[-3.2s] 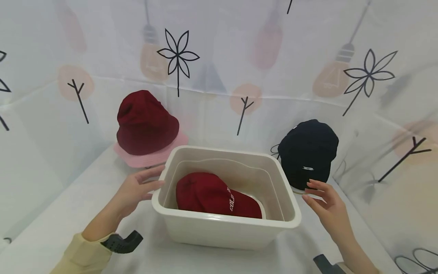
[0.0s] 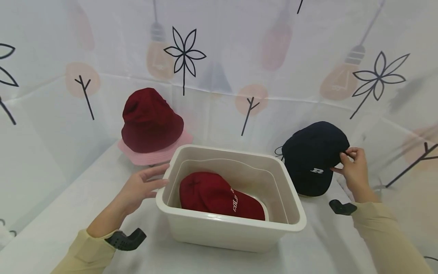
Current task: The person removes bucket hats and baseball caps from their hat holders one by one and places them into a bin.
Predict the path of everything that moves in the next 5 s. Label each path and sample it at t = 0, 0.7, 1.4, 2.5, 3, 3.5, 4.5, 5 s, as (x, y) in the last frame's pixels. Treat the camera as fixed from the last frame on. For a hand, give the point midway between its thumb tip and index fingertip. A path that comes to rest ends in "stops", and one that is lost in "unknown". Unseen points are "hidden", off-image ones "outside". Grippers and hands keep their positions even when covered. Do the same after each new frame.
black baseball cap: (315, 156) (326, 153) (338, 150) hidden hidden (315, 130) (271, 147) (249, 160)
right hand: (350, 153) (370, 148) (382, 148) unknown

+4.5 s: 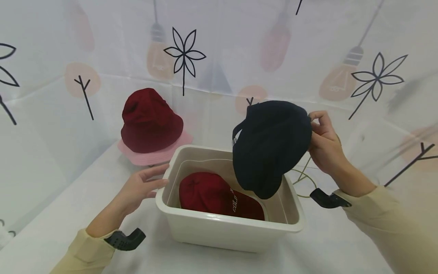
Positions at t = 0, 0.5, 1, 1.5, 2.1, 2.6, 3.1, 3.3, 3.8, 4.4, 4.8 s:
black baseball cap: (271, 146) (249, 160) (232, 179) (224, 185) (217, 194) stops
right hand: (313, 124) (283, 133) (258, 150) (248, 163) (225, 185) (208, 199) (213, 198) (217, 187) (231, 168) (261, 165) (285, 169)

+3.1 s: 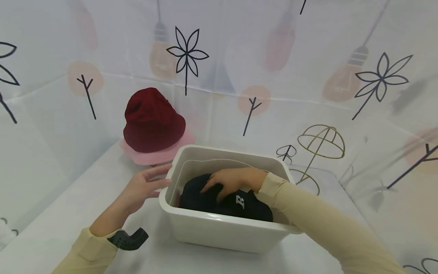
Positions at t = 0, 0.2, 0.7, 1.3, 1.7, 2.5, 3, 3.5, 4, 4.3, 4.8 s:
right hand: (216, 198) (220, 187) (235, 168) (265, 165) (289, 170) (308, 186) (300, 186) stops

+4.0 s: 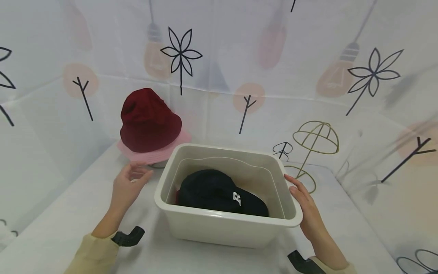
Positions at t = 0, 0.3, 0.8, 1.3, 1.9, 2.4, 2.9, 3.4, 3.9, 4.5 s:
dark red bucket hat: (149, 121) (149, 121) (149, 121) (149, 121) (149, 121) (149, 121) (150, 121) (148, 117) (146, 106) (152, 98)
left hand: (154, 168) (149, 162) (143, 146) (138, 135) (138, 126) (140, 120) (137, 119) (136, 112) (130, 99) (134, 86)

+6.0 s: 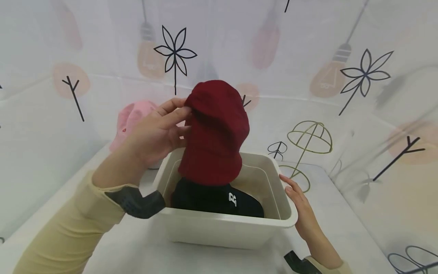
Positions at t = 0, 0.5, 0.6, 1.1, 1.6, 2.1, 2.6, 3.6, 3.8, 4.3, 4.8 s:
dark red bucket hat: (214, 132) (230, 163) (231, 165) (238, 175) (249, 184) (256, 188) (255, 192) (245, 188) stops
left hand: (197, 107) (222, 133) (226, 136) (237, 157) (241, 174) (256, 188) (255, 193) (239, 171) (233, 166) (216, 154) (192, 140)

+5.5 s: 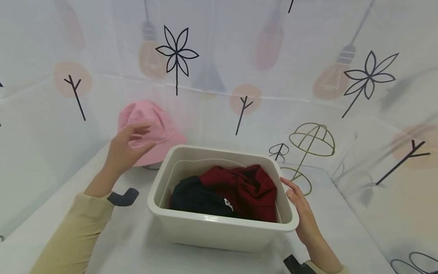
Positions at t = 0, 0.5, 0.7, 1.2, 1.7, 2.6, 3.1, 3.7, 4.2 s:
pink bucket hat: (149, 132) (149, 132) (149, 132) (149, 132) (151, 133) (151, 132) (152, 131) (152, 118) (151, 110)
left hand: (157, 136) (142, 131) (139, 129) (139, 123) (138, 122) (138, 121) (135, 116) (131, 97) (133, 83)

